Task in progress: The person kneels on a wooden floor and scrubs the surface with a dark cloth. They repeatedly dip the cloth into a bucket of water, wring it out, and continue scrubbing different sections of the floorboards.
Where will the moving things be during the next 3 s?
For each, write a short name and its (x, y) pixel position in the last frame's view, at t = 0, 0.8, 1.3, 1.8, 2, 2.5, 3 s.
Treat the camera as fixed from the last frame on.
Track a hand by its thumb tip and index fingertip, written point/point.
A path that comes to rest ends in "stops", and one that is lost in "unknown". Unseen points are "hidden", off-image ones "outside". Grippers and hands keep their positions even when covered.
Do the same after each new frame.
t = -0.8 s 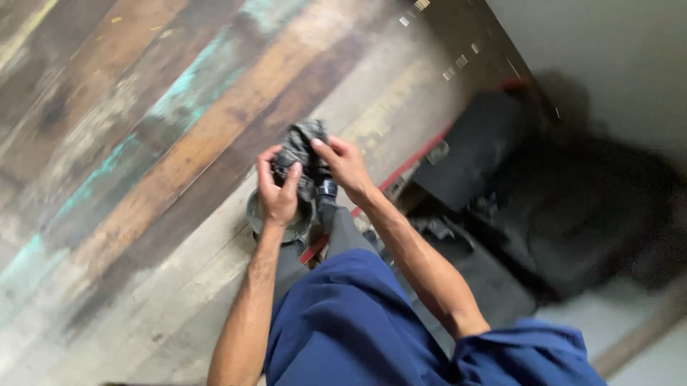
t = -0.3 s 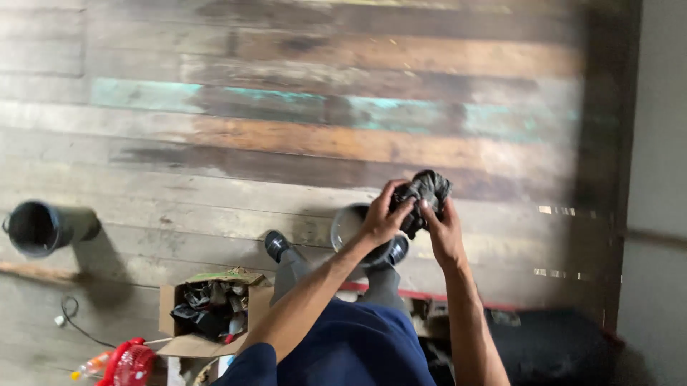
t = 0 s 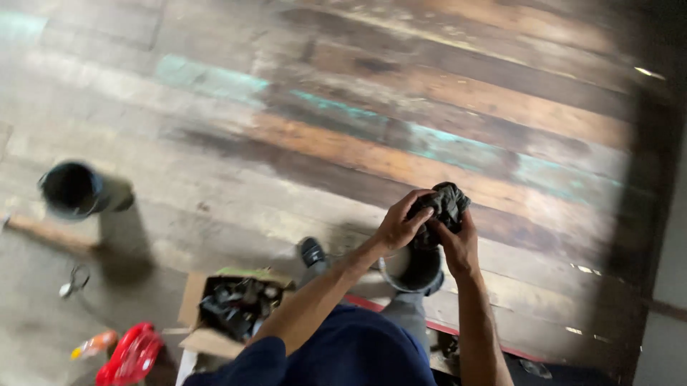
dark crumpled cloth: (441, 211) (263, 122) (196, 18) outside outside outside outside
left hand: (431, 202)/(434, 186) (250, 119)/(254, 115) (189, 21)/(193, 19) outside outside outside outside
right hand: (430, 214)/(445, 202) (258, 126)/(281, 113) (170, 2)/(202, 6) outside outside outside outside

